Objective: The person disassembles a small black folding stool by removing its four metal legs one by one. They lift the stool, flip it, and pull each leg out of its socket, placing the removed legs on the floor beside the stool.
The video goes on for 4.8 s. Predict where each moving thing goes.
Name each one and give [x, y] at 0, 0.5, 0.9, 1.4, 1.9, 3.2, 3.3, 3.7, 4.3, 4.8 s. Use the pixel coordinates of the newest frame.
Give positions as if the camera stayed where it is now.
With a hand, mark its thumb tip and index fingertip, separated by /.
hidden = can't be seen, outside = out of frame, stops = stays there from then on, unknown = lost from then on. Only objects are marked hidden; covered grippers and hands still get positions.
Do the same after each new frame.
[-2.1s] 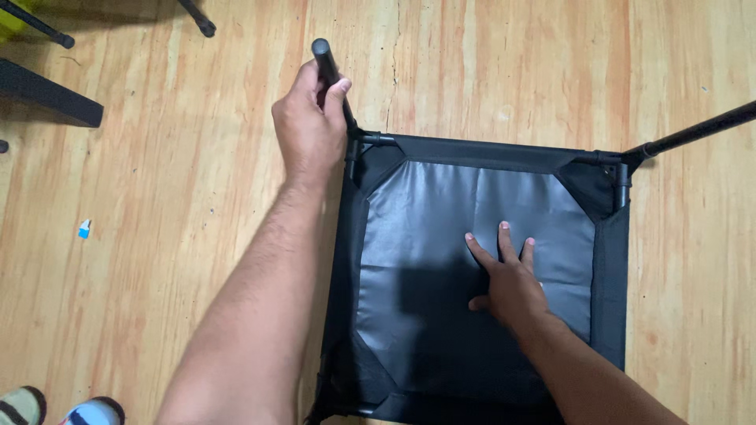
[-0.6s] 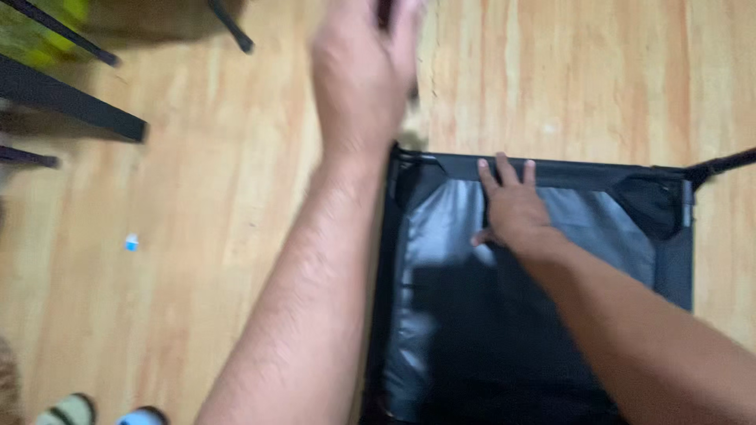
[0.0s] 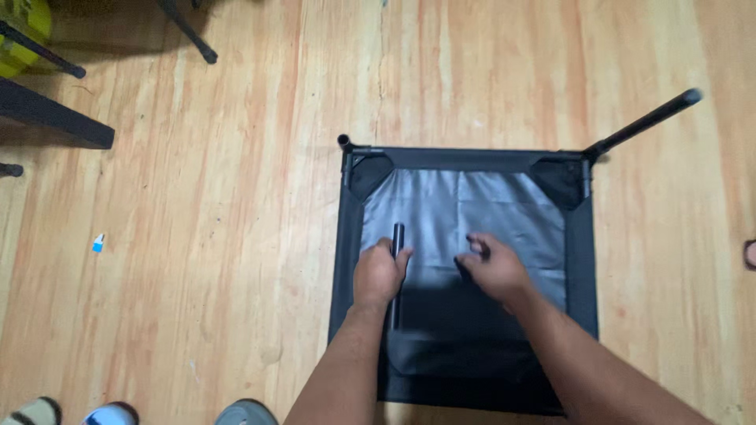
black metal stool leg: [397, 276] [414, 277] [356, 276] [307, 271] [331, 274] [367, 246] stops
black metal stool leg: [650, 120] [650, 120] [650, 120] [650, 120] [650, 120] [660, 101] [667, 94] stops
left hand: [407, 246]/[389, 246] [419, 275]/[398, 255] [362, 244]/[347, 234] [314, 267]/[297, 266] [330, 264]/[322, 264] [530, 288]/[536, 230] [530, 285]/[538, 229] stops
right hand: [460, 255]/[470, 235] [499, 279]/[507, 254] [499, 287]/[506, 261] [498, 292]/[503, 270] [506, 296]/[510, 275] [690, 49]/[655, 86] [691, 47]/[666, 83] [705, 51]/[665, 78] [691, 48]/[668, 83] [703, 41]/[675, 85]

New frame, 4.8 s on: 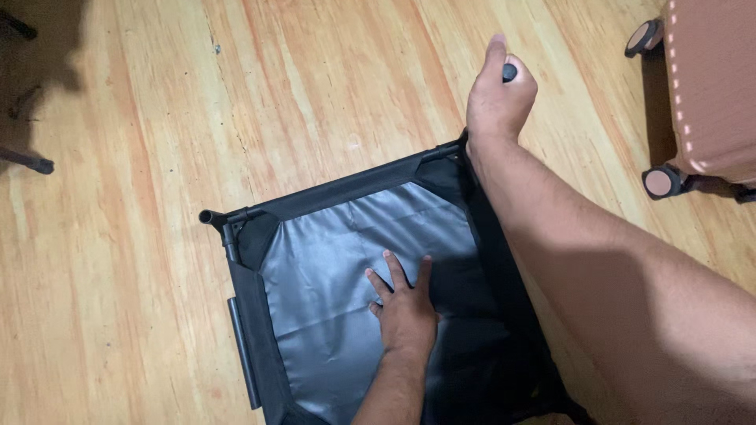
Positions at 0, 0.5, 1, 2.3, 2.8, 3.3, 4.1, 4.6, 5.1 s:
black metal stool leg: [494, 98] [494, 100] [496, 102] [486, 104] [496, 102] [477, 99] stops
left hand: [436, 319]/[428, 259] [440, 322]/[430, 259] [442, 322]/[429, 259] [442, 321]/[430, 257] [440, 268]/[416, 232] [409, 179]/[395, 150] [412, 263]/[389, 227] stops
right hand: [498, 45]/[493, 90] [483, 58]/[481, 91] [505, 37]/[493, 79] [480, 50]/[472, 86] [489, 43]/[483, 79] [484, 45]/[470, 84] [473, 74]/[503, 91] [472, 73]/[505, 98] [473, 39]/[486, 60]

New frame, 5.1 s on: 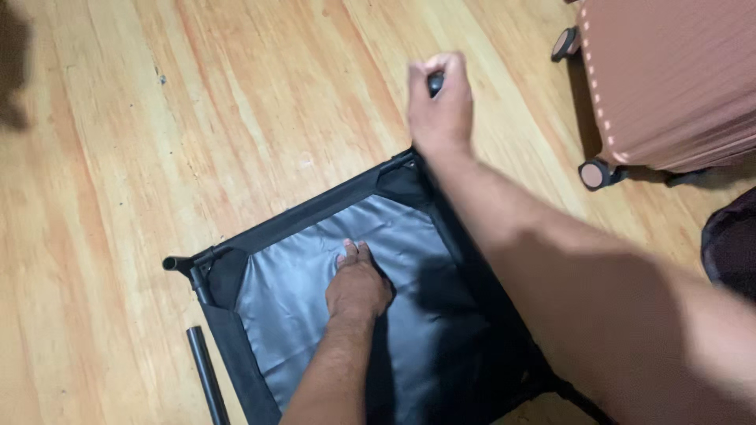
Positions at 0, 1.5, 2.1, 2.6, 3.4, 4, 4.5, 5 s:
black metal stool leg: [430, 111] [435, 105] [445, 103] [442, 90] [448, 111] [433, 106] [419, 118] [428, 102]
black fabric stool seat with frame: [366, 323] [366, 323] [366, 323] [358, 307] [379, 316] [357, 322] stops
left hand: [380, 278]/[357, 240] [387, 285]/[361, 240] [380, 284]/[357, 241] [396, 292]/[357, 239] [404, 293]/[364, 238] [406, 206]/[389, 157] [430, 213]/[391, 156] [430, 212]/[396, 151]
right hand: [416, 54]/[430, 73] [430, 56]/[433, 95] [442, 65]/[444, 97] [442, 59]/[445, 76] [413, 90]/[450, 101] [442, 52]/[427, 97] [397, 91]/[429, 110] [419, 49]/[419, 72]

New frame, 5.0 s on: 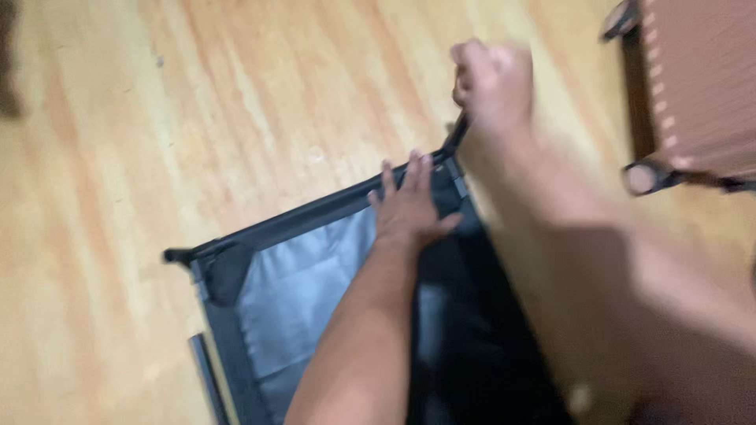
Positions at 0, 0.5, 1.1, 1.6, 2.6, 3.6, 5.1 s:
black metal stool leg: [471, 107] [472, 105] [474, 110] [444, 174] [268, 252] [215, 355] [241, 348]
left hand: [462, 226]/[426, 156] [457, 230]/[430, 157] [438, 230]/[417, 171] [406, 248]/[460, 259] outside outside outside
right hand: [465, 44]/[464, 72] [490, 39]/[480, 73] [503, 46]/[531, 77] [480, 202]/[484, 263] outside outside outside

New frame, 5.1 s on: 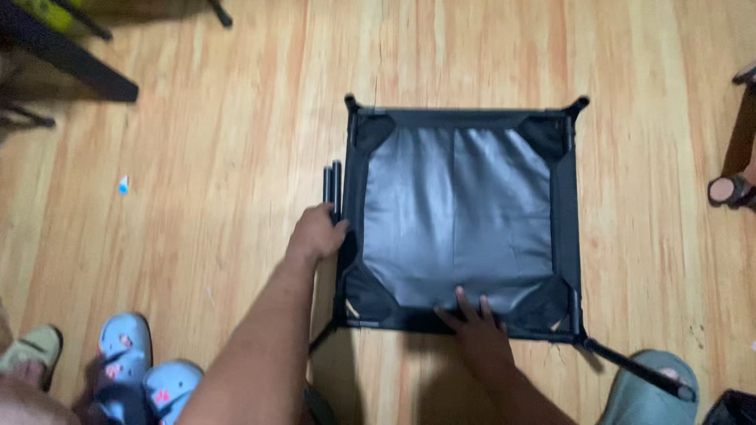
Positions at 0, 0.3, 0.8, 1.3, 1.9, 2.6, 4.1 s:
black metal stool leg: [318, 341] [324, 324] [334, 296] [310, 300] [312, 292] [307, 270] [315, 253]
left hand: [346, 227]/[331, 211] [375, 264]/[362, 253] [337, 326]/[331, 318] [310, 348]/[311, 337] [311, 336]/[316, 314] [303, 306]/[301, 310] [305, 279]/[304, 257]
right hand: [465, 342]/[439, 313] [474, 342]/[445, 308] [472, 324]/[463, 294] [465, 325]/[453, 288] [448, 320]/[441, 292] [450, 317]/[443, 290] [452, 325]/[440, 296]

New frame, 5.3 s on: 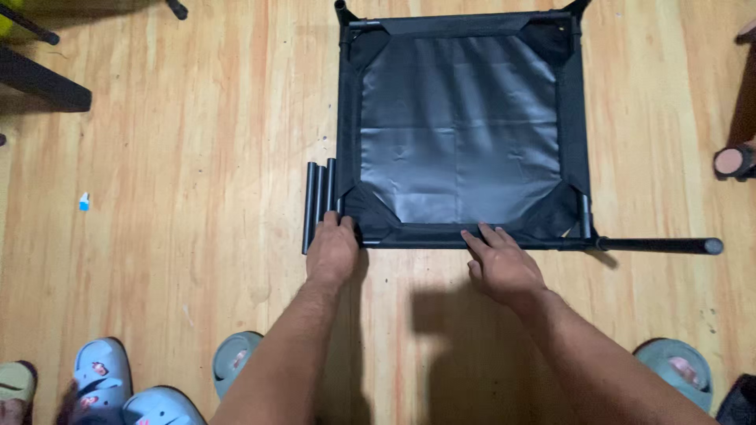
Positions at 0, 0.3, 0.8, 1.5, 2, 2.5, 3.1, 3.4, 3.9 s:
black metal stool leg: [663, 246] [663, 246] [663, 246] [663, 246] [676, 242] [690, 239] [689, 235] [688, 230] [689, 237]
left hand: [344, 231]/[348, 226] [350, 232]/[352, 233] [397, 220]/[395, 203] [514, 207]/[504, 189] [510, 208]/[500, 191] [507, 220]/[498, 205] [499, 244]/[490, 222] [492, 248]/[493, 223] [485, 233]/[489, 232]
right hand: [471, 263]/[466, 229] [489, 267]/[488, 233] [525, 234]/[524, 210] [601, 203]/[588, 180] [640, 197]/[626, 170] [682, 237]/[658, 217] [721, 253]/[717, 251] [710, 239]/[715, 234] [716, 248]/[712, 244]

